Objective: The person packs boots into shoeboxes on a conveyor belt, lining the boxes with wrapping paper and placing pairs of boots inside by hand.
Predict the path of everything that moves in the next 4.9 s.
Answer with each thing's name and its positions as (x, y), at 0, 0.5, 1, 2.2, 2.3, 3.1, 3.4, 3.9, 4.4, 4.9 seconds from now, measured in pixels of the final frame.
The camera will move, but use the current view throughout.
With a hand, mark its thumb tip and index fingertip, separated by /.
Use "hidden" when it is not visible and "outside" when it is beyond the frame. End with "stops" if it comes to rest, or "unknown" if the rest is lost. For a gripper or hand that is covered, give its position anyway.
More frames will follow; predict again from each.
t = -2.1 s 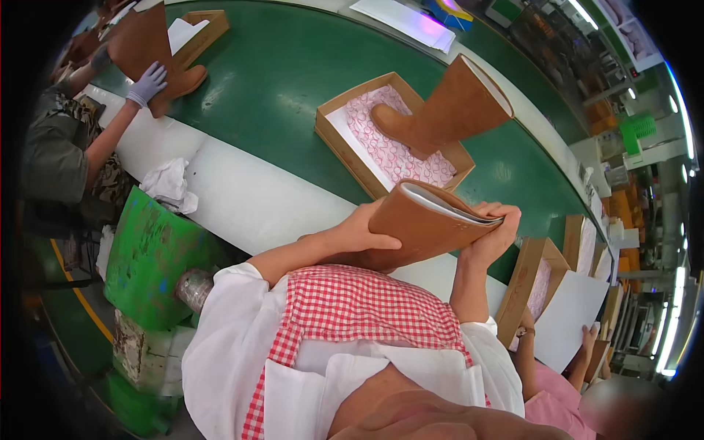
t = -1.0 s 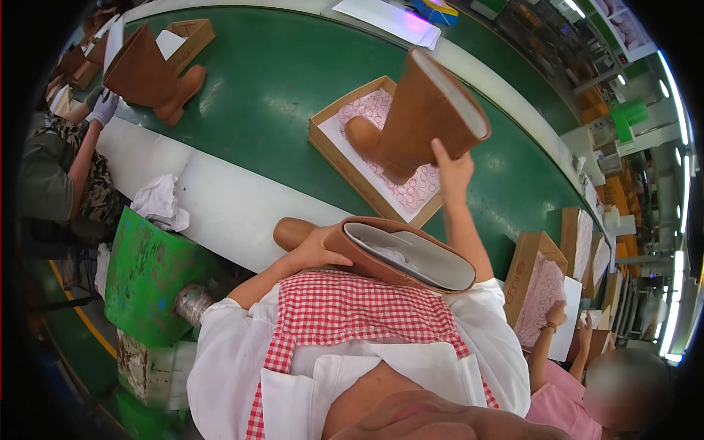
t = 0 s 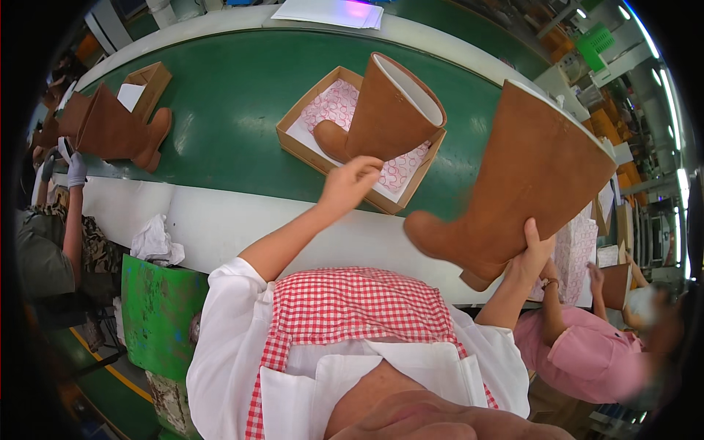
tall brown boot: (517, 192) (475, 83) (454, 104) (514, 104) (520, 100) (518, 129) stops
tall brown boot: (382, 115) (382, 115) (382, 115) (496, 130) (501, 128) stops
cardboard shoebox with pink patterned paper: (361, 139) (361, 139) (346, 142) (439, 132) (445, 134) (443, 149) stops
left hand: (376, 175)/(378, 163) (321, 197)/(317, 183) (292, 219)/(292, 210) (301, 218)/(302, 214) (302, 216)/(303, 213) (303, 195)/(302, 186) (247, 256)/(246, 224) outside outside outside
right hand: (530, 218)/(544, 200) (467, 108)/(479, 100) (428, 158)/(431, 156) (452, 159)/(456, 146) (454, 159)/(459, 145) (346, 215)/(346, 203) (351, 211)/(352, 200) (351, 207)/(353, 197) unknown

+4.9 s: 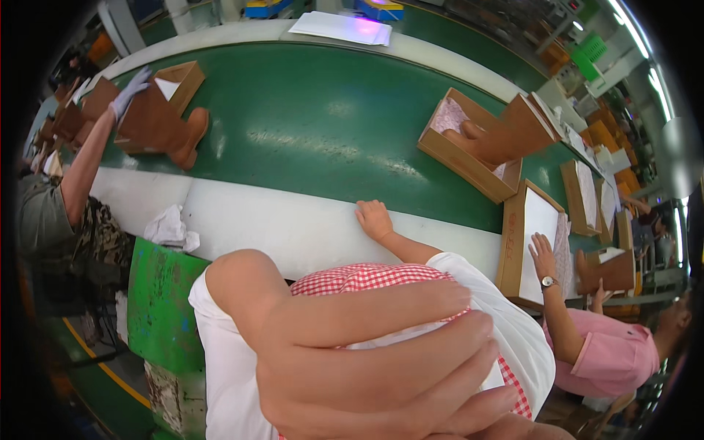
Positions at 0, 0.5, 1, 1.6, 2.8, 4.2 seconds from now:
left hand: (518, 376)/(519, 356) (374, 406)/(418, 415) (269, 372)/(240, 397) (274, 379)/(251, 380) (296, 382)/(262, 399) (231, 377)/(201, 419)

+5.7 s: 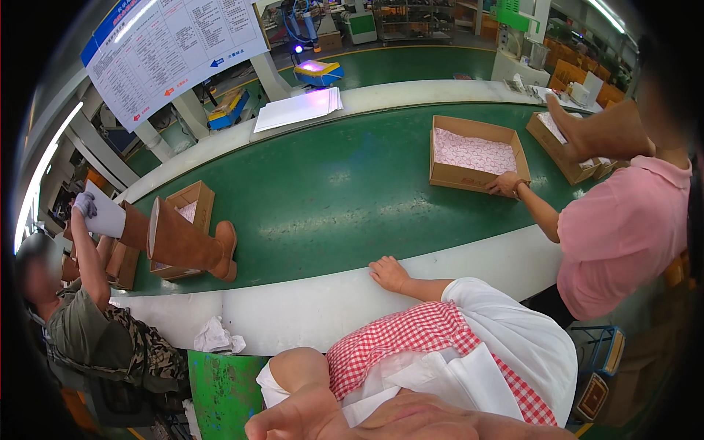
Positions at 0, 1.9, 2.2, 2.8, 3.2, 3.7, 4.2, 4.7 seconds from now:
left hand: (253, 438)/outside outside outside outside outside outside outside outside

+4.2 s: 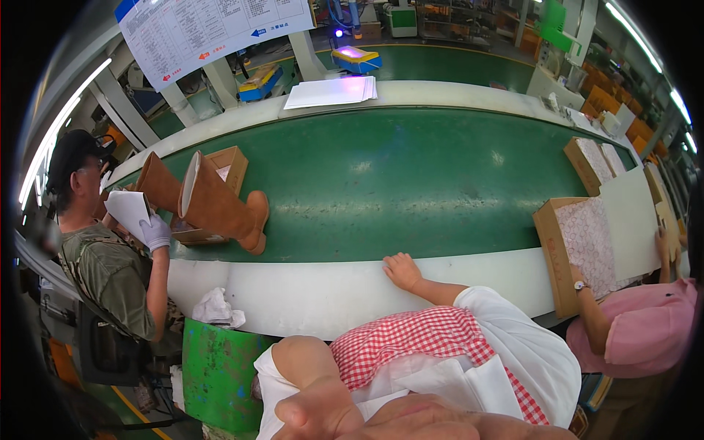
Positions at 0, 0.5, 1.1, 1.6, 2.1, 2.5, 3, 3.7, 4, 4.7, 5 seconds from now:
left hand: outside (264, 434)/outside (262, 425)/outside (265, 410)/outside (257, 426)/(239, 438) (270, 415)/(273, 435) outside (290, 420)/(291, 412) outside (276, 437)/(299, 429) (278, 428)/(295, 421)

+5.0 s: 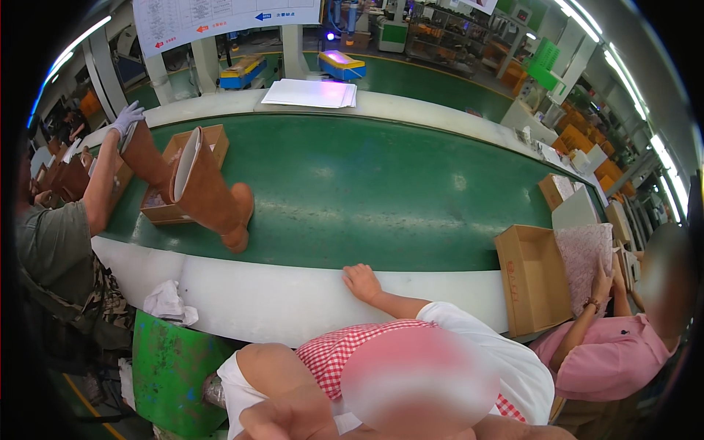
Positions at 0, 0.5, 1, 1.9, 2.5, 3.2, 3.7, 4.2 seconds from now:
tall brown boot: (210, 194) (210, 194) (210, 194) (210, 194) (210, 194) (228, 190) (260, 178) (310, 241)
left hand: outside/(262, 433) (256, 428)/(276, 431) (257, 439)/(264, 422) (245, 432)/(256, 430) outside (246, 218)/(221, 210) (249, 211)/(240, 197) (308, 290)/(297, 267)
right hand: (344, 278)/(346, 270) (345, 279)/(347, 270) (345, 279)/(346, 270) (344, 279)/(345, 271) (344, 280)/(345, 272) (345, 280)/(346, 271) (334, 262)/(348, 233) (327, 272)/(337, 252)

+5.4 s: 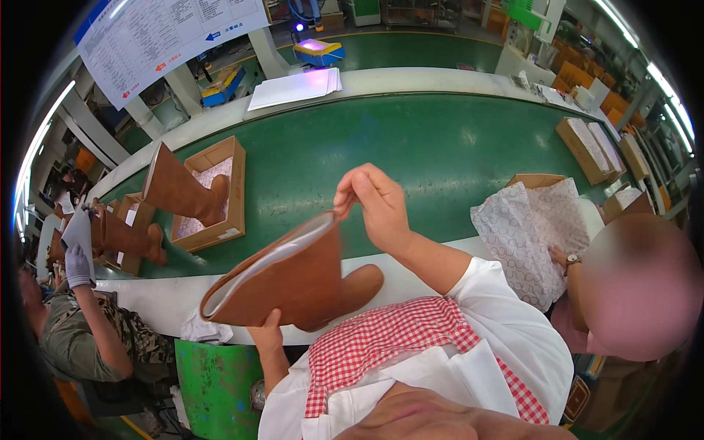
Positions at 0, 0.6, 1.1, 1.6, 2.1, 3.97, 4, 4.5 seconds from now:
tall brown boot: (297, 280) (200, 329) (204, 325) stops
tall brown boot: (183, 189) (183, 189) (183, 189) (183, 189) (236, 169) (553, 109) (560, 112) (628, 180)
cardboard shoebox with pink patterned paper: (209, 195) (209, 195) (209, 195) (223, 173) (257, 180) (451, 162) stops
left hand: (274, 309)/(249, 290) (201, 352)/(195, 357) (271, 353)/(275, 359) (247, 214)/(231, 208) (267, 218)/(264, 215) (367, 177)/(343, 153) (371, 186)/(347, 159) (420, 275)/(394, 246)
right hand: (353, 183)/(339, 191) (371, 264)/(374, 264) (374, 269)/(376, 267) (379, 272)/(381, 270) (374, 272)/(379, 271) (426, 210)/(441, 160) (427, 216)/(436, 166) (447, 239)/(436, 209)

